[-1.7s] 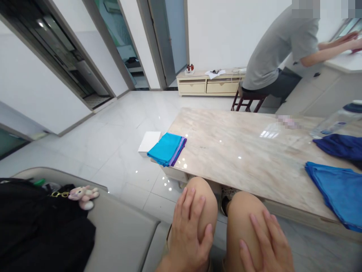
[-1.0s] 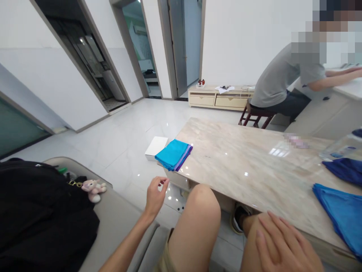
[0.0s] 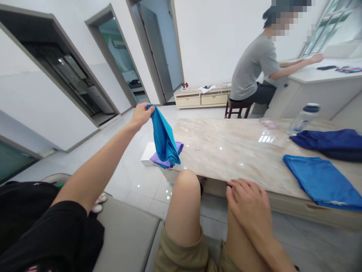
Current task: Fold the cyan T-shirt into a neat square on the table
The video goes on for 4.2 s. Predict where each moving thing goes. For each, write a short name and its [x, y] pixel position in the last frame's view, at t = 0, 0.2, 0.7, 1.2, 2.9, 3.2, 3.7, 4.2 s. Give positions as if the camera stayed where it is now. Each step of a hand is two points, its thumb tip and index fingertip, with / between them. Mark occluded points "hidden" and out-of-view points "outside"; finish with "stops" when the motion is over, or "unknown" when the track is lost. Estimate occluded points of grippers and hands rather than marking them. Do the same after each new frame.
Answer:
cyan T-shirt: [164, 141] [180, 134] [202, 133] [218, 130] [239, 104] [209, 129] [207, 145] [209, 148]
left hand: [158, 101]/[155, 104] [166, 76]/[163, 83] [162, 89]/[160, 98] [185, 90]/[182, 94] [257, 134]/[252, 140] [248, 158]/[244, 161] [193, 156]/[195, 156] [189, 157]/[188, 158]
right hand: [228, 188]/[226, 183] [202, 164]/[205, 152] [252, 125]/[252, 127] [271, 90]/[269, 88] unknown

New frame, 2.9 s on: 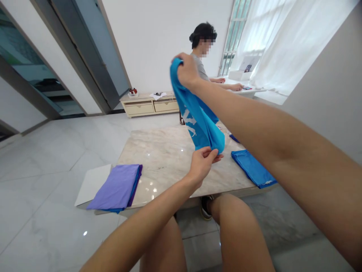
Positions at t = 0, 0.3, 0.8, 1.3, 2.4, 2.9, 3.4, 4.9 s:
cyan T-shirt: [197, 117] [171, 145] [172, 161] [174, 163] [186, 171] [188, 175] [187, 176] hidden
left hand: [220, 148]/[215, 153] [215, 171]/[212, 174] [159, 180]/[161, 178] [153, 181]/[153, 183] [167, 179]/[166, 181] [162, 183]/[162, 183] [165, 176]/[162, 168] [159, 178]/[153, 172]

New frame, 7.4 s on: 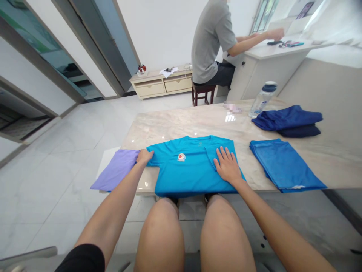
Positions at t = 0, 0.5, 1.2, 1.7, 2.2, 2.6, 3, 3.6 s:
cyan T-shirt: [193, 166] [194, 166] [200, 170] [199, 166] [194, 150] [194, 150] [194, 159] [195, 158]
right hand: [215, 160]/[217, 149] [215, 159]/[217, 149] [222, 145]/[225, 137] [223, 142]/[225, 138] [206, 105]/[209, 106] [213, 114]/[212, 114] [224, 162]/[219, 163] [231, 164]/[227, 165]

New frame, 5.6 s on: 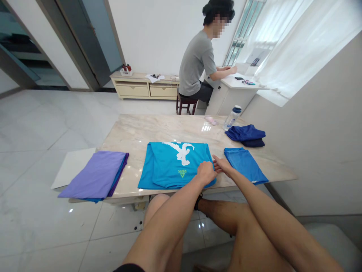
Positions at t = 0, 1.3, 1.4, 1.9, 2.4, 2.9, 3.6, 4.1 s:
cyan T-shirt: [177, 164] [158, 167] [158, 166] [161, 166] [158, 164] [160, 168] stops
left hand: [213, 173]/[211, 169] [150, 171]/[146, 177] [148, 173]/[147, 176] [152, 168]/[150, 167] [163, 170]/[164, 168] [153, 174]/[152, 172] [152, 174]/[152, 170] [152, 175]/[152, 175]
right hand: [210, 156]/[211, 163] [166, 146]/[165, 145] [166, 146]/[165, 144] [166, 145]/[166, 143] [156, 150]/[162, 148] [156, 144]/[159, 146] [155, 149]/[153, 145] [158, 147]/[160, 147]

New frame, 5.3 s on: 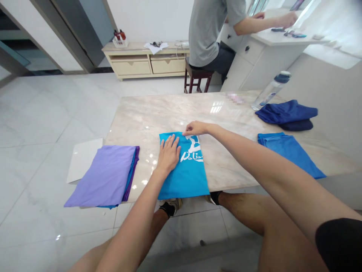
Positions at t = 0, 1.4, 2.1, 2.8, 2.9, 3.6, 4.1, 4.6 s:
cyan T-shirt: [184, 166] [184, 166] [177, 168] [180, 168] [180, 168] [181, 167] [178, 162] [181, 166]
left hand: [178, 147]/[177, 138] [151, 168]/[151, 162] [151, 186]/[152, 193] [161, 191]/[160, 196] [160, 190]/[160, 195] [150, 182]/[152, 191] [153, 175]/[155, 166] [157, 177]/[157, 169]
right hand: [182, 135]/[186, 133] [193, 184]/[192, 172] [157, 197]/[157, 190] [167, 133]/[169, 134] [168, 132]/[170, 133] [172, 131]/[173, 130] [177, 164]/[176, 151] [200, 195]/[193, 186]

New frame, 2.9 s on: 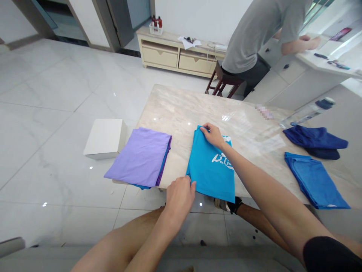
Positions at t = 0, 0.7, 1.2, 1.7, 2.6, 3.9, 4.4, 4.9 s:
cyan T-shirt: [212, 165] [210, 164] [210, 159] [214, 163] [208, 169] [208, 167] [218, 175] [312, 210]
left hand: [192, 182]/[189, 186] [182, 172]/[180, 181] [187, 165]/[187, 157] [188, 169]/[188, 161] [186, 174]/[181, 179] [194, 151]/[190, 155] [212, 168]/[198, 168] [347, 210]/[258, 175]
right hand: [200, 128]/[200, 129] [203, 128]/[203, 127] [209, 161]/[209, 148] [231, 195]/[223, 185] [223, 139]/[220, 137] [228, 164]/[229, 164] [237, 172]/[234, 174] outside

